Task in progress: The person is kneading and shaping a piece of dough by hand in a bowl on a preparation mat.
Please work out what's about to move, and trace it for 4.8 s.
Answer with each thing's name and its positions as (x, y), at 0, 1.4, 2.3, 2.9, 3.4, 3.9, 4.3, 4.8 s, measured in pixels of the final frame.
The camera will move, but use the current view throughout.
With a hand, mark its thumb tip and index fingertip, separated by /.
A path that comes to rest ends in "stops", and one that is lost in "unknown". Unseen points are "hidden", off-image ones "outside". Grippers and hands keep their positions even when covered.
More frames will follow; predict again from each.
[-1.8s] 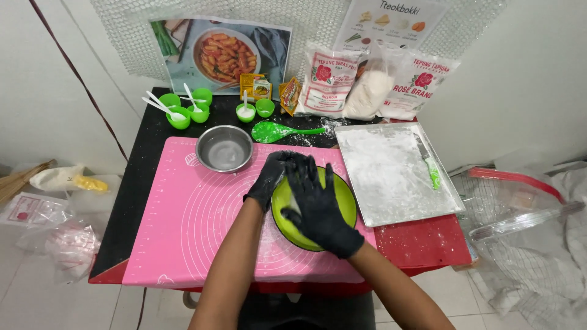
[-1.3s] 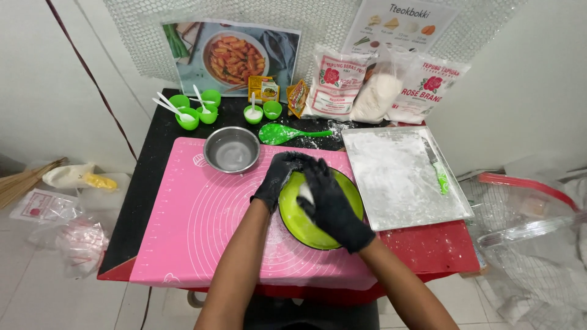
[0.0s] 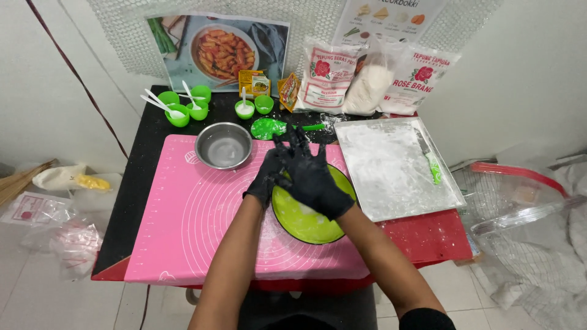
white dough ball: hidden hidden (307, 190) (287, 211) (312, 200) (317, 183) (318, 192) (319, 205)
right hand: (274, 177)/(273, 138) (265, 187)/(264, 152) (293, 157)/(299, 127) (270, 179)/(281, 152) (327, 212)/(316, 183) (317, 175)/(321, 164) (281, 211)/(285, 197) (325, 197)/(317, 171)

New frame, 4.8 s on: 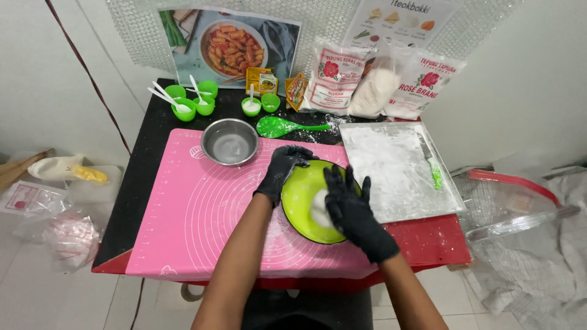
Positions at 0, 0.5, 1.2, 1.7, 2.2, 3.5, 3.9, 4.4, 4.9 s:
white dough ball: (324, 208) (315, 197) (312, 201) (309, 209) (302, 208) (311, 214) (312, 207) (312, 199) (334, 196)
left hand: (314, 165)/(317, 154) (315, 163)/(317, 157) (313, 168)/(316, 156) (314, 165)/(318, 154) (313, 166)/(317, 156) (314, 169)/(319, 155) (307, 162)/(311, 152) (316, 162)/(316, 151) (356, 214)/(345, 169)
right hand: (331, 201)/(324, 175) (309, 170)/(317, 142) (317, 177)/(322, 172) (297, 188)/(315, 204) (298, 228)/(284, 193) (304, 221)/(304, 181) (296, 183)/(307, 147) (306, 216)/(306, 185) (363, 199)/(356, 172)

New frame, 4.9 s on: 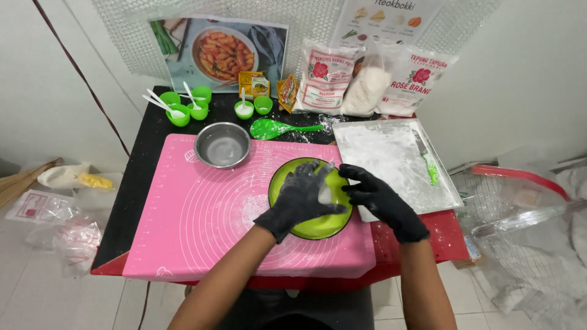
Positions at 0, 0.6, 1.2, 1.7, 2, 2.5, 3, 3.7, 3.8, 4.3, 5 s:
white dough ball: (324, 192) (317, 179) (327, 177) (312, 178) (327, 186) (320, 190) (318, 199) (309, 194) (312, 198) (298, 201) (298, 221)
left hand: (344, 210)/(332, 165) (333, 176)/(324, 167) (320, 160)/(300, 144) (327, 170)/(310, 156) (335, 172)/(327, 169) (322, 169)/(318, 181) (297, 173)/(300, 159) (293, 165)/(298, 155) (292, 165)/(296, 156) stops
right hand: (350, 195)/(343, 168) (336, 177)/(343, 154) (320, 166)/(327, 166) (331, 179)/(358, 149) (311, 184)/(344, 160) (328, 181)/(328, 187) (307, 190)/(316, 184) (296, 161)/(300, 141) (306, 168)/(302, 144) (289, 177)/(289, 148) (307, 239)/(280, 210)

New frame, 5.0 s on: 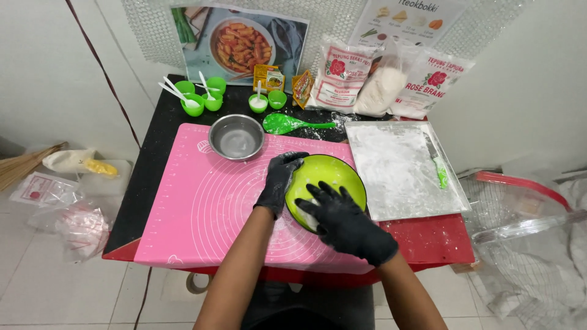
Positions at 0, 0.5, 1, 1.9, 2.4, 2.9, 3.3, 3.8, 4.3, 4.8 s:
white dough ball: (311, 216) (332, 197) (327, 190) (326, 196) (330, 207) (325, 192) (335, 207) (325, 185) (305, 209) (325, 186)
right hand: (320, 234)/(296, 204) (324, 208)/(314, 180) (315, 189)/(320, 177) (292, 200)/(288, 172) (343, 200)/(337, 174) (320, 167)/(312, 147) (346, 209)/(341, 178) (324, 156)/(330, 136) (306, 204)/(305, 168) (335, 158)/(340, 135)

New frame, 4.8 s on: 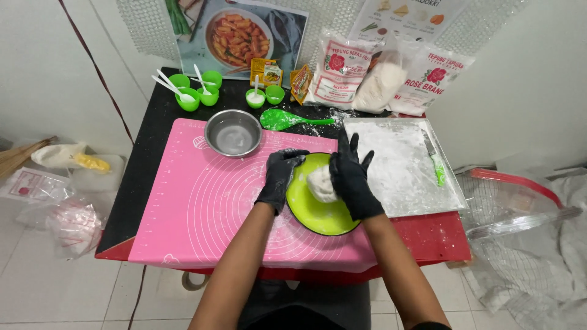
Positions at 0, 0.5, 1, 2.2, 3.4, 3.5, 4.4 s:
white dough ball: (323, 184) (302, 202) (320, 179) (338, 197) (331, 201) (325, 198) (333, 184)
right hand: (333, 156)/(339, 132) (292, 174)/(301, 140) (328, 154)/(334, 127) (343, 220)/(344, 197) (318, 219)/(321, 209) (334, 200)/(339, 197) (331, 185)/(345, 170)

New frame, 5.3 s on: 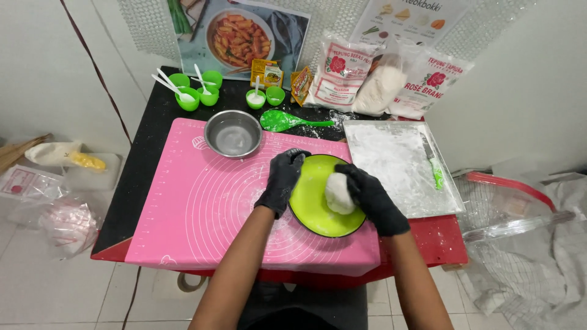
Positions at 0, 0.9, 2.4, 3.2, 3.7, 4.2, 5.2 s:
white dough ball: (340, 193) (337, 197) (324, 193) (333, 198) (330, 189) (334, 195) (341, 209)
left hand: (304, 154)/(309, 153) (306, 155)/(309, 154) (308, 155)/(308, 154) (313, 157)/(313, 156) stops
right hand: (343, 179)/(336, 169) (340, 179)/(324, 164) (328, 176)/(320, 154) (322, 210)/(324, 176) (324, 162)/(339, 139) (298, 193)/(301, 165) (350, 200)/(347, 173)

